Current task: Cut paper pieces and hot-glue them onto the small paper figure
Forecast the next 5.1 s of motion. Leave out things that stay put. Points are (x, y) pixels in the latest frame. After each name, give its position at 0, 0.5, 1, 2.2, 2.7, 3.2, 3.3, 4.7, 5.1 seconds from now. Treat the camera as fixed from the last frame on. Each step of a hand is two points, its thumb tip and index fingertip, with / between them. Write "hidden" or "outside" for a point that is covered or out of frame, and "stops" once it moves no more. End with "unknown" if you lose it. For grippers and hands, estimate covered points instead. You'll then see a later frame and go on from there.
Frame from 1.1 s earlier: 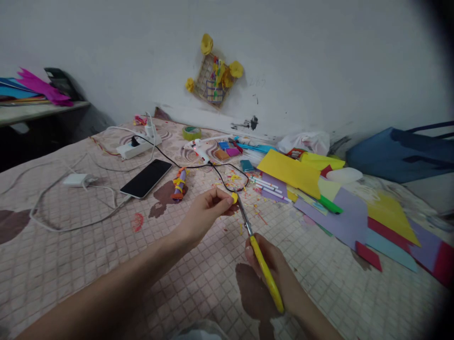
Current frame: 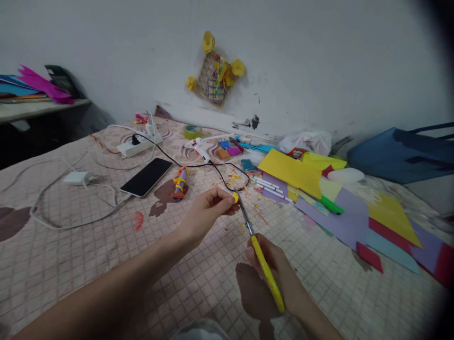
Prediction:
yellow and red handled scissors: (259, 254) (260, 255) (260, 254) (257, 253) (254, 253) (254, 253) (254, 253) (264, 242) (278, 231)
small yellow paper piece: (235, 197) (235, 197) (235, 197) (232, 195) (232, 196) (232, 196) (232, 196) (238, 203) (249, 234)
left hand: (236, 199)/(234, 203) (234, 197)/(233, 201) (234, 197)/(233, 201) (233, 197)/(231, 201) (232, 198)/(232, 202) (232, 198)/(231, 202) (232, 198)/(231, 202) (240, 206)/(237, 211) (251, 234)/(250, 235)
right hand: (242, 250)/(251, 258) (242, 251)/(251, 258) (243, 251)/(252, 260) (242, 249)/(246, 260) (239, 248)/(245, 260) (241, 247)/(244, 259) (240, 248)/(244, 259) (250, 238)/(251, 251) (255, 235)/(257, 234)

